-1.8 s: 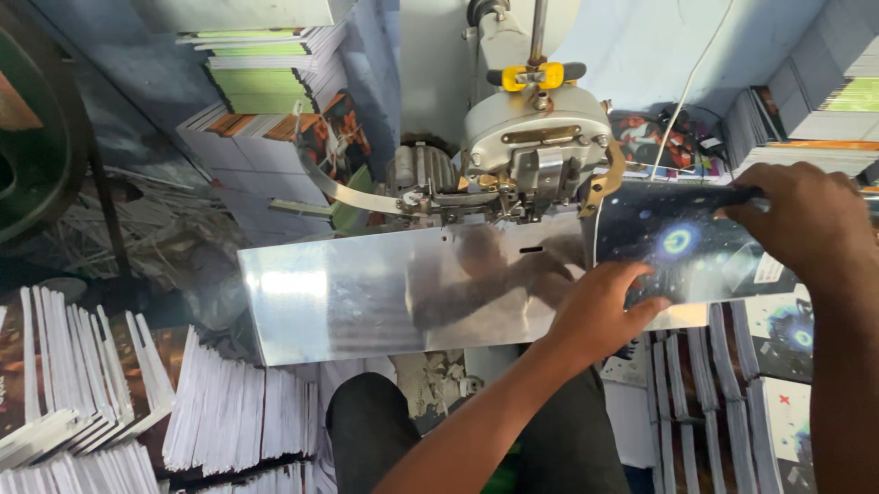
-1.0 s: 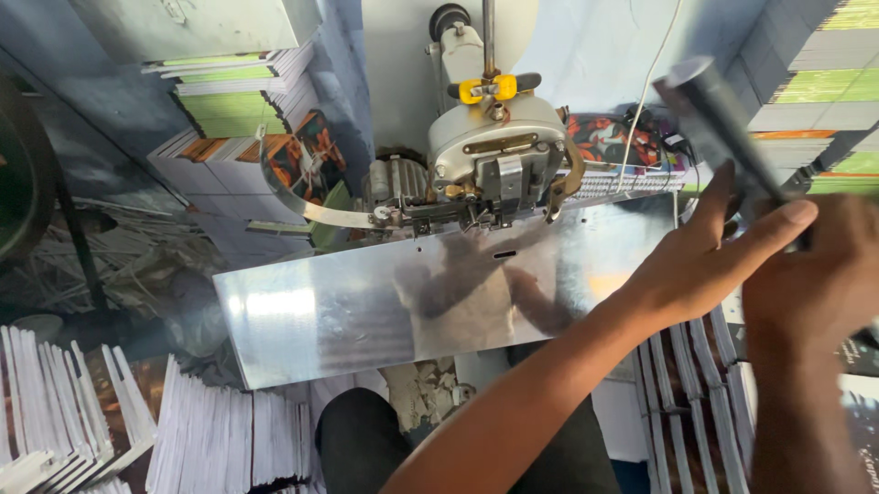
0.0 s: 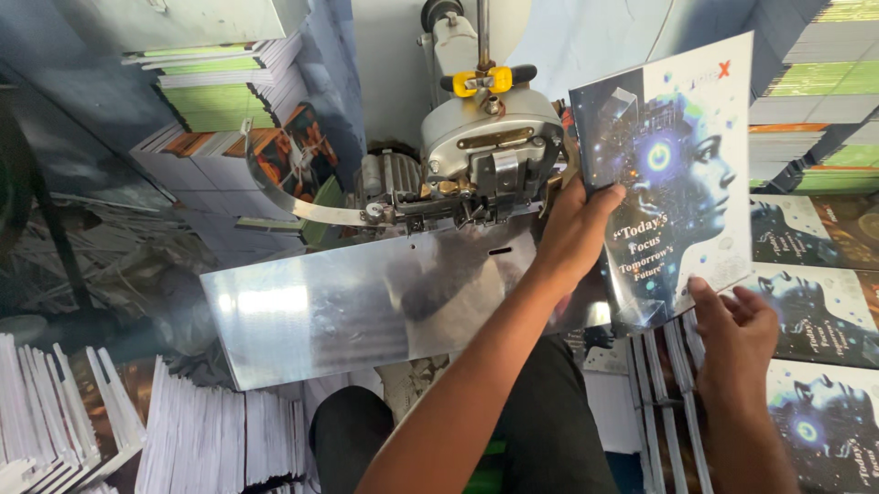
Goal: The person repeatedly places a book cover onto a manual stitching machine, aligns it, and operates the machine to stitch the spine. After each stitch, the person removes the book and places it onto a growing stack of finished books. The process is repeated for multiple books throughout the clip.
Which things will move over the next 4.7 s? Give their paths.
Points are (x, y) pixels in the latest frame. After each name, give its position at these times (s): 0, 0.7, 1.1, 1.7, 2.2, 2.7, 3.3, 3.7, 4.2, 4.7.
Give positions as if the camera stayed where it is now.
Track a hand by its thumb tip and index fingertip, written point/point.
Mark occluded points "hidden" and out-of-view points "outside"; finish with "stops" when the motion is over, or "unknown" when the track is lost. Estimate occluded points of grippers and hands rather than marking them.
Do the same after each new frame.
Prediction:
notebook with blue face cover: (666, 185) (676, 185) (682, 180) (776, 214) (752, 269) (691, 293) hidden hidden hidden hidden
left hand: (617, 191)/(623, 177) (616, 195)/(621, 180) (617, 189)/(618, 163) (623, 231)/(619, 222) (613, 242)/(610, 236) (596, 254)/(593, 250) (565, 259)/(566, 250) (533, 261)/(525, 238) (468, 270)/(456, 242) (399, 285)/(371, 251)
right hand: (702, 281)/(734, 284) (706, 286)/(706, 259) (706, 280)/(713, 270) (788, 308)/(802, 289) (760, 335)/(778, 320) (666, 331)/(682, 332) (704, 222)/(728, 205) (560, 232)/(568, 198) (515, 251)/(534, 204) (450, 283)/(442, 259)

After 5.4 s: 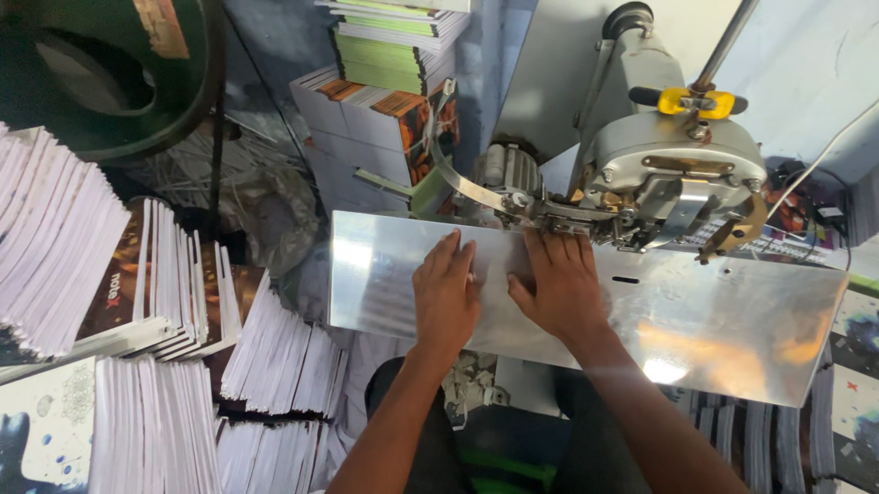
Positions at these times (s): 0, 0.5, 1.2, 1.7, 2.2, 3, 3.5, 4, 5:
notebook with blue face cover: (41, 432) (41, 432) (41, 432) outside outside outside outside (273, 385) (389, 338)
left hand: (469, 281)/(470, 244) (373, 290)/(352, 249) (132, 441)/(59, 419) outside/(38, 491) (141, 492)/(104, 476) outside/(163, 451) (311, 472)/(247, 450) (262, 333)/(217, 275) (376, 294)/(373, 268)
right hand: (512, 278)/(531, 226) (508, 278)/(527, 222) (506, 282)/(524, 229) (505, 286)/(523, 232) (396, 329)/(397, 294) (200, 398)/(212, 409) (247, 411)/(246, 401) (386, 359)/(374, 341) (485, 333)/(475, 317)

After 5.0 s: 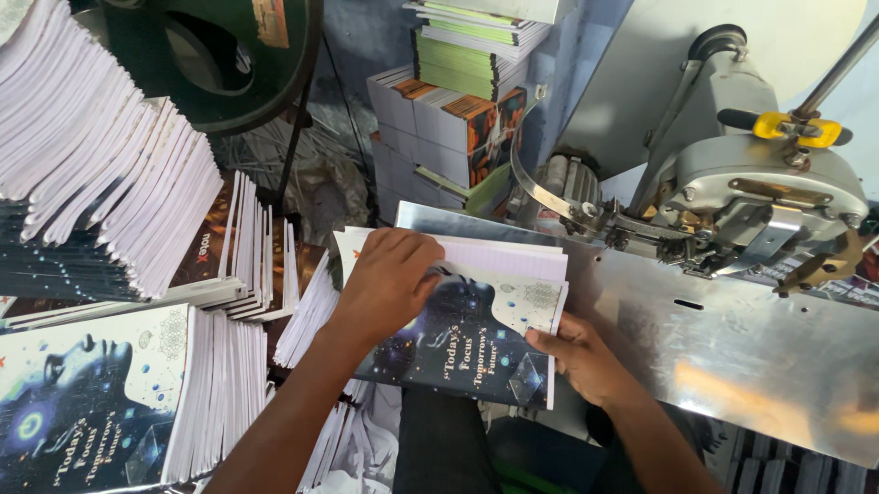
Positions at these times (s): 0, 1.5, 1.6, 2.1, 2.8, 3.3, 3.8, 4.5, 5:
notebook with blue face cover: (450, 322) (405, 277) (406, 281) (391, 257) (430, 247) (456, 274) (497, 289) (544, 305) (588, 318)
left hand: (437, 281)/(439, 254) (328, 327)/(333, 307) (319, 326)/(326, 307) (211, 256)/(281, 274) (324, 221)/(329, 218) (386, 208)/(388, 207) (430, 217)/(421, 217) (472, 231)/(456, 231) (508, 241)/(490, 238)
right hand: (532, 337)/(522, 320) (518, 362)/(513, 319) (512, 369)/(503, 326) (491, 320)/(481, 307) (514, 283)/(504, 271) (546, 256)/(548, 268) (583, 266)/(604, 286) (645, 281)/(658, 292) (692, 292)/(710, 295)

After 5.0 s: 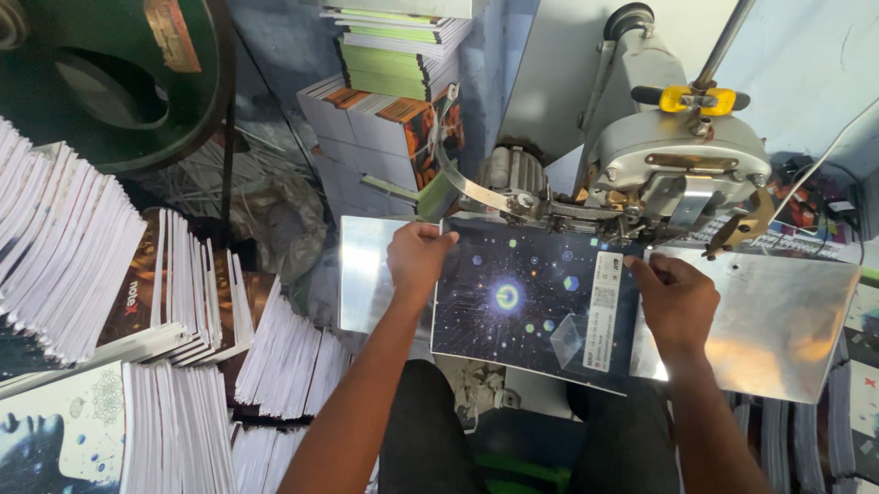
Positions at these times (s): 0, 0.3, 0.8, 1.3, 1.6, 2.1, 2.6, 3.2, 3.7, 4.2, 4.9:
notebook with blue face cover: (536, 302) (550, 304) (563, 305) (570, 305) (570, 305) (585, 307) (622, 314) (635, 317) (651, 317) (684, 321) (707, 327)
left hand: (454, 236)/(437, 236) (471, 240)/(454, 241) (484, 242)/(468, 244) (490, 242)/(473, 247) (490, 242)/(472, 247) (501, 262)/(504, 239) (537, 266)/(544, 247) (548, 268)/(555, 249) (561, 271)/(571, 250) (590, 279)/(602, 253) (608, 288)/(621, 258)
right hand: (632, 262)/(649, 262) (649, 269)/(670, 269) (659, 278)/(669, 244) (666, 277)/(671, 241) (665, 278)/(673, 242) (671, 274)/(678, 241) (648, 278)/(674, 242) (661, 281)/(689, 247) (661, 283)/(680, 242) (644, 277)/(667, 247) (666, 283)/(694, 250)

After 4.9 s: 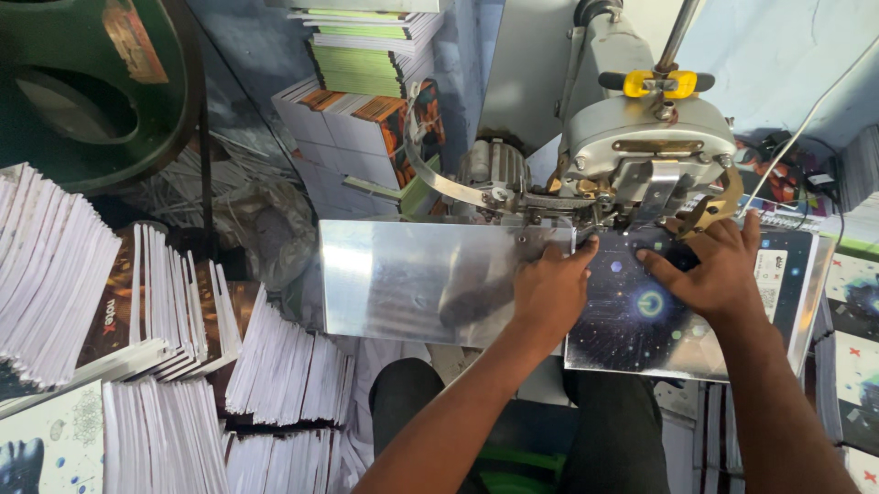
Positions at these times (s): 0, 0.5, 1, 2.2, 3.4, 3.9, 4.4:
notebook with blue face cover: (684, 305) (687, 307) (686, 303) (825, 283) (856, 275) (841, 295) (831, 329)
left hand: (585, 272)/(597, 242) (587, 274)/(599, 242) (590, 283)/(598, 239) (666, 336)/(670, 296) (878, 311)/(835, 324) (795, 307)/(773, 317) (765, 303)/(762, 317)
right hand: (643, 264)/(669, 229) (645, 265)/(671, 230) (702, 285)/(712, 237) outside (841, 342)/(840, 333) (771, 372)/(808, 329) (854, 422)/outside

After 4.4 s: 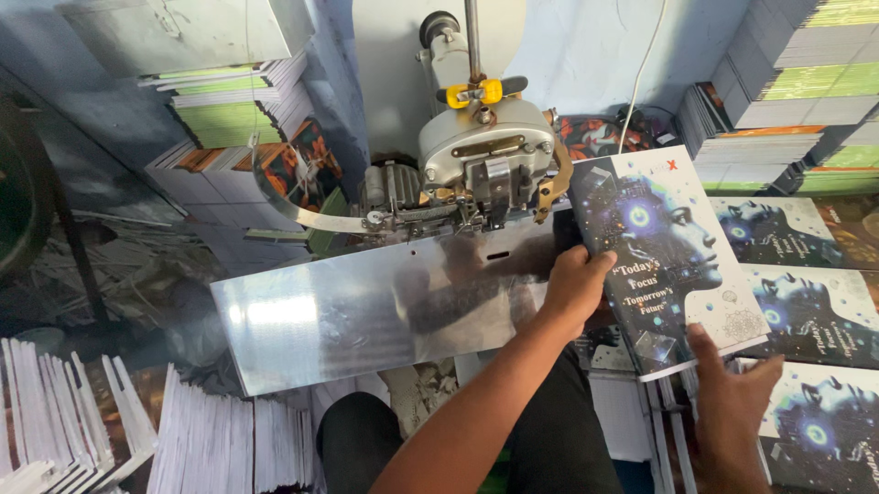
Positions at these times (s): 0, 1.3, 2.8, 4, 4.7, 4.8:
notebook with blue face cover: (666, 261) (785, 271) hidden hidden hidden hidden
left hand: (611, 253)/(616, 264) (600, 264)/(587, 254) (593, 267)/(587, 258) (430, 301)/(418, 274) (373, 314)/(357, 287) (373, 311)/(357, 287)
right hand: (699, 332)/(735, 340) (789, 346)/(810, 330) (725, 230)/(784, 216) (500, 285)/(506, 247) (404, 310)/(393, 274) (395, 308)/(383, 271)

